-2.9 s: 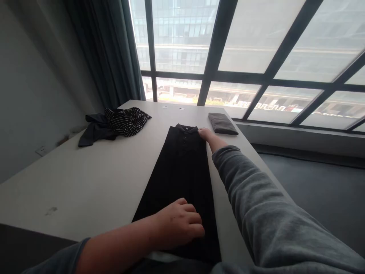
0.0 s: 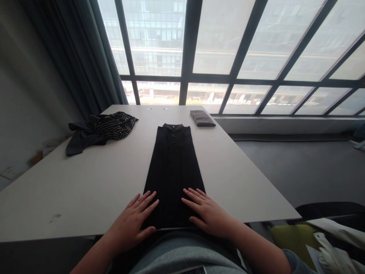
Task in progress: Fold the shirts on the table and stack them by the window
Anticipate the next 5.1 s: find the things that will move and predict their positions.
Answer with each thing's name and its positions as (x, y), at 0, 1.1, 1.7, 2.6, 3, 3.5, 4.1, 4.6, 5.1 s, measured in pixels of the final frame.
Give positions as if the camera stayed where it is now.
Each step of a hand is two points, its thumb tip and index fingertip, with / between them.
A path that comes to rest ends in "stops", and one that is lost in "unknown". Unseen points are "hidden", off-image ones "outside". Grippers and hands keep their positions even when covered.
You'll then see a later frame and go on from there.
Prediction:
left hand: (154, 227)/(160, 201) (161, 196)/(161, 198) (163, 196)/(162, 200) (174, 201)/(169, 199) (168, 194)/(165, 194) (157, 197)/(156, 182) (151, 208)/(156, 187) (143, 217)/(155, 195) (143, 214)/(154, 197)

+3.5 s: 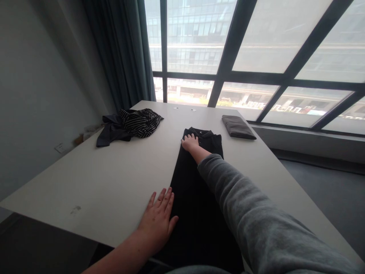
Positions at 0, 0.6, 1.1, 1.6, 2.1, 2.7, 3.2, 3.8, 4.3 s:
left hand: (174, 215)/(174, 195) (165, 228)/(175, 205) (155, 237)/(173, 216) (156, 234)/(171, 218) (169, 219)/(176, 209) (211, 211)/(213, 206) (207, 210)/(208, 208) (160, 239)/(173, 223) (181, 243)/(185, 239)
right hand: (182, 139)/(185, 136) (180, 138)/(183, 133) (182, 145)/(182, 137) (208, 151)/(210, 144) (210, 148)/(210, 144) (210, 143)/(212, 143) (211, 142)/(212, 142) (213, 245)/(201, 218) outside/(221, 264)

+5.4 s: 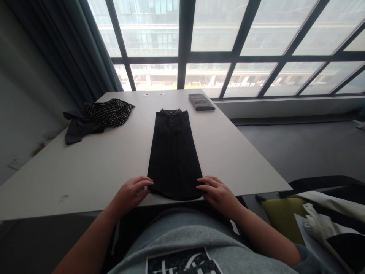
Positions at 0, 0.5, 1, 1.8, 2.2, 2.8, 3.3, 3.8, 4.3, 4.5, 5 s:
black polo shirt: (173, 151) (174, 151) (175, 153) (174, 143) stops
left hand: (147, 190)/(153, 186) (144, 188)/(155, 184) (146, 195)/(157, 195) (154, 148)/(151, 150) (154, 151)/(155, 147) (161, 155)/(163, 147) (171, 172)/(179, 164) (159, 149)/(162, 141) (157, 123)/(156, 118) (158, 120)/(156, 114) (160, 117)/(156, 113)
right hand: (205, 191)/(196, 189) (207, 188)/(198, 187) (209, 191)/(201, 189) (194, 143)/(192, 143) (195, 149)/(191, 146) (190, 150)/(184, 143) (185, 166)/(179, 154) (189, 154)/(185, 145) (187, 124)/(187, 119) (185, 119)/(185, 115) (185, 117)/(184, 113)

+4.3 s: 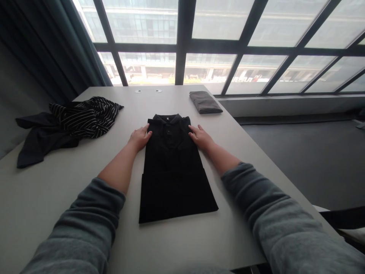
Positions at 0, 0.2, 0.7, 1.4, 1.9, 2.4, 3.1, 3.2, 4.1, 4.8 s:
left hand: (151, 132)/(149, 125) (152, 128)/(149, 119) (155, 123)/(150, 116) (153, 118)/(150, 110) (153, 126)/(153, 118) (147, 146)/(155, 146) (151, 146)/(156, 145) (152, 147)/(156, 146) (168, 153)/(172, 142) (146, 150)/(150, 144)
right hand: (189, 134)/(189, 126) (186, 126)/(186, 120) (186, 122)/(184, 117) (185, 118)/(184, 113) (188, 124)/(187, 110) (196, 142)/(189, 142) (197, 142)/(189, 142) (196, 142)/(189, 142) (181, 142)/(181, 131) (205, 144)/(198, 138)

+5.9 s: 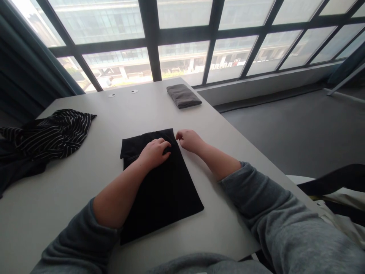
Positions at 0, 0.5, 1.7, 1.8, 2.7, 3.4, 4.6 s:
left hand: (168, 152)/(170, 147) (170, 152)/(171, 148) (167, 147)/(165, 138) (168, 148)/(167, 139) (122, 159)/(123, 151) (123, 155)/(123, 151) (130, 152)/(122, 141)
right hand: (181, 141)/(175, 141) (178, 136)/(169, 132) (171, 135)/(165, 129) (171, 138)/(165, 131) (169, 142)/(158, 137) (150, 161)/(140, 157) (151, 164)/(140, 161)

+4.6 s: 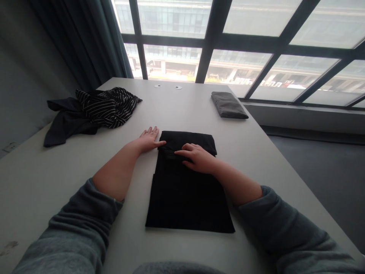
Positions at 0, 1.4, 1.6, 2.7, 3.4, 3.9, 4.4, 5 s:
black polo shirt: (187, 180) (187, 180) (187, 180) (187, 177) (191, 191) (191, 203) (191, 205) (188, 211)
left hand: (165, 142)/(158, 129) (176, 143)/(179, 135) (161, 134)/(158, 129) (171, 142)/(168, 133) (161, 183)/(156, 180) (138, 203)/(154, 211) (143, 224)/(156, 231) (180, 236)/(191, 205)
right hand: (184, 162)/(174, 154) (198, 147)/(200, 150) (210, 136)/(210, 137) (205, 149)/(204, 142) (222, 181)/(220, 174) (226, 198)/(221, 200) (229, 205)/(217, 206) (198, 213)/(192, 190)

